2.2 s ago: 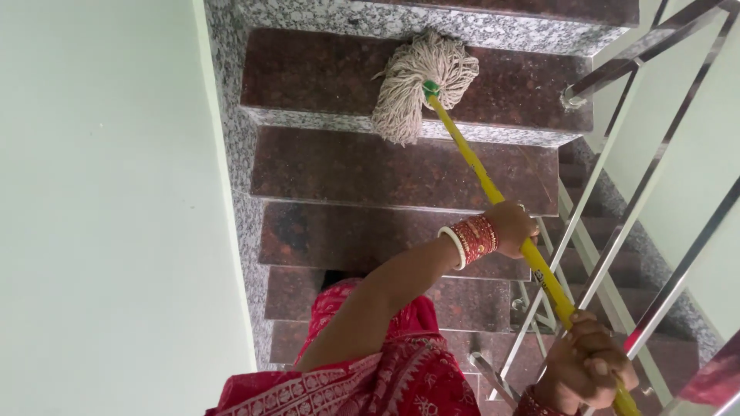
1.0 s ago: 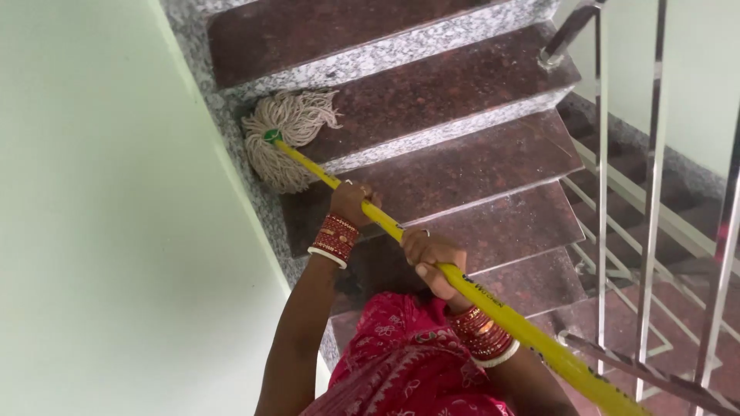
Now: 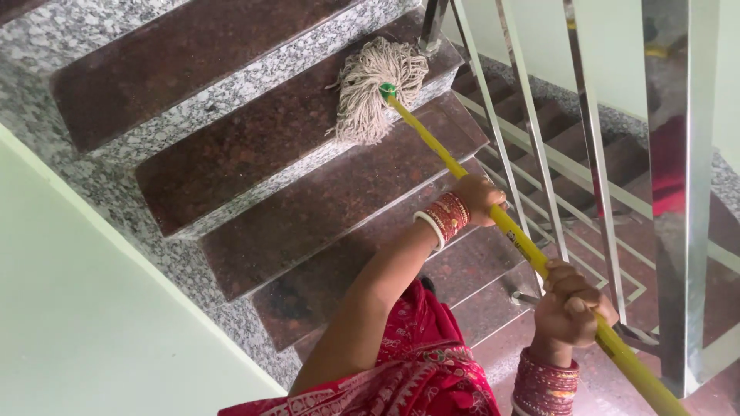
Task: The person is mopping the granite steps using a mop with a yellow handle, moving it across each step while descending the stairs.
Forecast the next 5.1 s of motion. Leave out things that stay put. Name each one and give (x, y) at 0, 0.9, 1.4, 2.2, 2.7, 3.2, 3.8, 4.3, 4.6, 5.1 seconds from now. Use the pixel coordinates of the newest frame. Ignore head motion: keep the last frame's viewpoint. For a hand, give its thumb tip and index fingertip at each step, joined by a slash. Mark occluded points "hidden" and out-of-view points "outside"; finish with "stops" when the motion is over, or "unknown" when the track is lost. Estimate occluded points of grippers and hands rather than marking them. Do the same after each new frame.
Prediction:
string mop with yellow handle: (454, 168) (280, 193) (224, 227) (401, 169) (490, 157) (488, 133) (507, 196) (474, 241) (438, 253) (399, 253)
left hand: (502, 213)/(498, 207) (350, 217)/(343, 214) (295, 236)/(285, 245) (459, 198)/(445, 201) (531, 205)/(522, 202) (521, 175)/(513, 174) (532, 247)/(527, 242) (496, 292)/(488, 288) (475, 300)/(467, 297) (448, 293)/(434, 294)
right hand: (577, 306)/(571, 309) (375, 296)/(383, 297) (312, 340)/(319, 335) (527, 291)/(523, 295) (607, 298)/(592, 305) (597, 259)/(584, 265) (615, 351)/(600, 352) (551, 385)/(541, 389) (549, 390)/(546, 396) (504, 377)/(504, 385)

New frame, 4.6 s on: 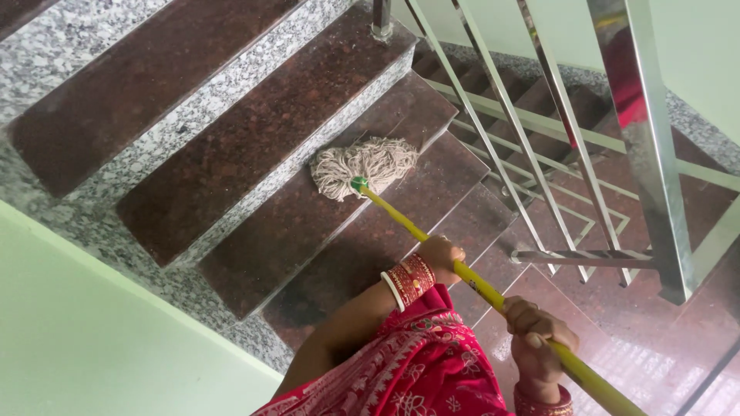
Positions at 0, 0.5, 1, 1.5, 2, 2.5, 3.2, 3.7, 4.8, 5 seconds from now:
string mop with yellow handle: (416, 231) (379, 240) (476, 195) (490, 177) (389, 219) (386, 256) (509, 181) (461, 191) (499, 230) (551, 216)
left hand: (461, 266)/(453, 265) (434, 266)/(421, 269) (519, 237)/(504, 235) (518, 218)/(511, 215) (440, 244)/(431, 246) (443, 275)/(438, 269) (537, 220)/(532, 216) (495, 222)/(487, 222) (529, 254)/(515, 254) (578, 247)/(562, 244)
right hand: (532, 339)/(532, 344) (490, 336)/(493, 343) (590, 311)/(587, 318) (575, 283)/(575, 286) (494, 324)/(502, 323) (542, 323)/(537, 328) (624, 305)/(616, 308) (567, 304)/(557, 308) (692, 389)/(676, 393) outside/(726, 387)

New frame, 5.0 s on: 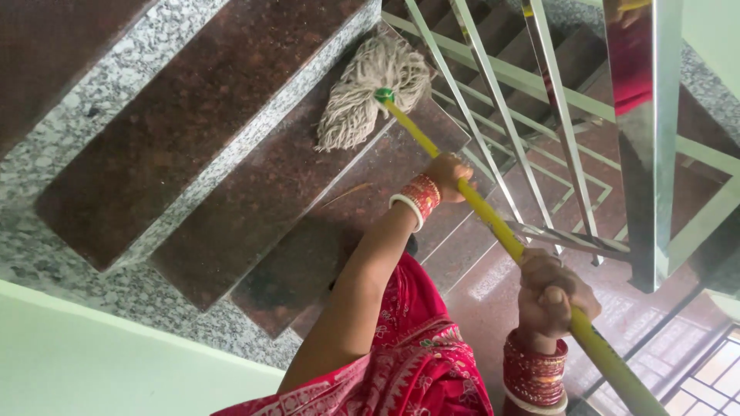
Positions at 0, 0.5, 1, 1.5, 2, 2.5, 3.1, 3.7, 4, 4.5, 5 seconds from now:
string mop with yellow handle: (430, 147) (431, 149) (361, 216) (346, 195) (414, 144) (410, 169) (339, 219) (338, 193) (357, 139) (284, 122) (148, 173)
left hand: (475, 184)/(461, 182) (466, 187)/(460, 182) (416, 242)/(404, 242) (408, 213)/(395, 214) (452, 182)/(446, 178) (447, 201)/(444, 197) (386, 244)/(376, 246) (399, 206)/(383, 214) (413, 171)/(401, 170) (346, 152)/(341, 148) (243, 181)/(235, 173)
right hand: (556, 291)/(544, 297) (553, 276)/(546, 287) (488, 362)/(502, 355) (507, 308)/(509, 310) (525, 291)/(526, 297) (504, 320)/(509, 323) (440, 386)/(445, 384) (502, 329)/(504, 327) (490, 299)/(490, 297) (416, 246)/(419, 248) (282, 252)/(295, 250)

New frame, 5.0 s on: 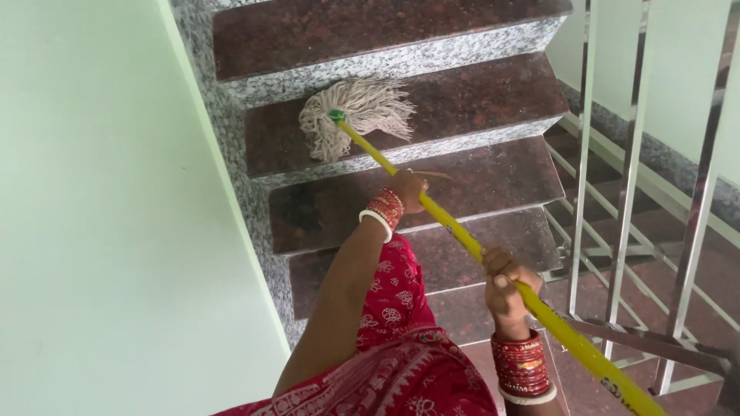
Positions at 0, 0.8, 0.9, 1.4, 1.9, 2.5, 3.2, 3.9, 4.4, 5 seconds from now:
string mop with yellow handle: (388, 166) (345, 168) (345, 164) (389, 162) (481, 162) (382, 134) (333, 160) (451, 170) (355, 144) (349, 183)
left hand: (422, 204)/(419, 195) (392, 199)/(391, 190) (393, 194)/(388, 189) (431, 201)/(423, 197) (517, 210)/(510, 206) (428, 169)/(424, 160) (389, 184)/(382, 174) (500, 208)/(489, 199) (408, 175)/(398, 164) (401, 209)/(396, 201)
right hand: (498, 279)/(502, 283) (453, 270)/(456, 280) (440, 276)/(445, 284) (497, 286)/(493, 294) (610, 310)/(606, 316) (507, 223)/(506, 230) (483, 217)/(482, 227) (636, 296)/(617, 301) (484, 229)/(487, 240) (499, 280)/(500, 287)

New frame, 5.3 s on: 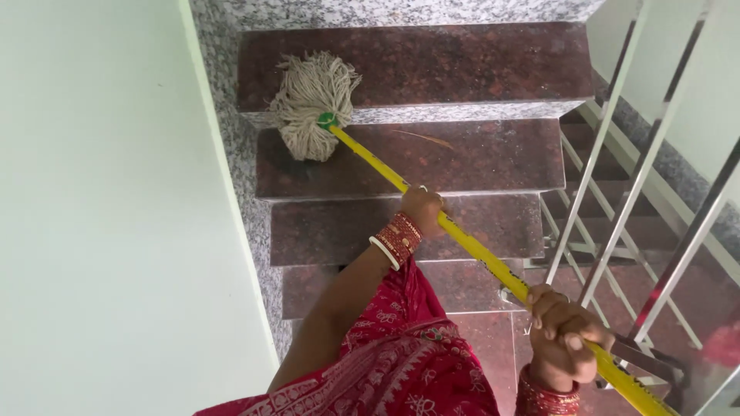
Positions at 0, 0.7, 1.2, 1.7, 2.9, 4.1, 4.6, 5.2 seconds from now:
string mop with yellow handle: (399, 183) (537, 255) (511, 238) (446, 209) (590, 251) (507, 238) (600, 258) (533, 246)
left hand: (446, 224)/(444, 216) (555, 312)/(548, 303) (528, 287)/(522, 280) (480, 249)/(470, 244) (578, 303)/(578, 296) (515, 287)/(511, 284) (603, 317)/(602, 307) (543, 298)/(535, 291)
right hand: (569, 342)/(562, 346) outside outside (536, 365)/(535, 367) outside outside outside outside

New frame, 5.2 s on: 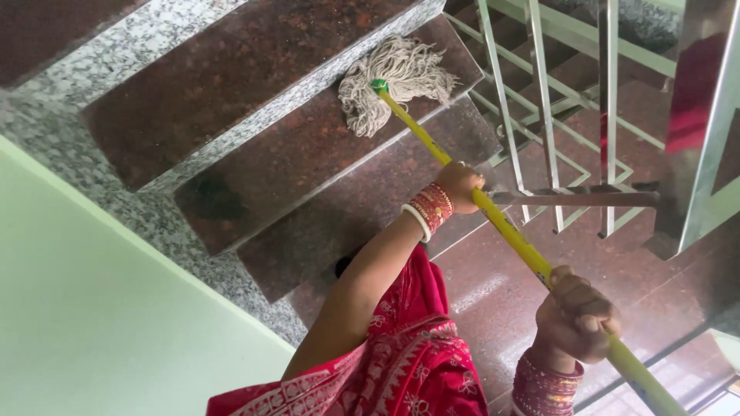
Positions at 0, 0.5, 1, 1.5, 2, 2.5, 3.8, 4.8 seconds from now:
string mop with yellow handle: (442, 156) (379, 151) (466, 141) (499, 126) (433, 159) (309, 194) (365, 199) (215, 246)
left hand: (481, 196)/(472, 194) (430, 180)/(414, 186) (512, 178)/(489, 181) (529, 170)/(518, 167) (483, 190)/(472, 194) (383, 208)/(377, 206) (439, 204)/(429, 198) (295, 224)/(291, 221)
right hand: (589, 317)/(583, 320) (504, 316)/(506, 319) (590, 316)/(588, 320) (593, 291)/(587, 295) (582, 323)/(579, 320) (482, 327)/(481, 322) (616, 290)/(604, 289) (348, 290)/(361, 289)

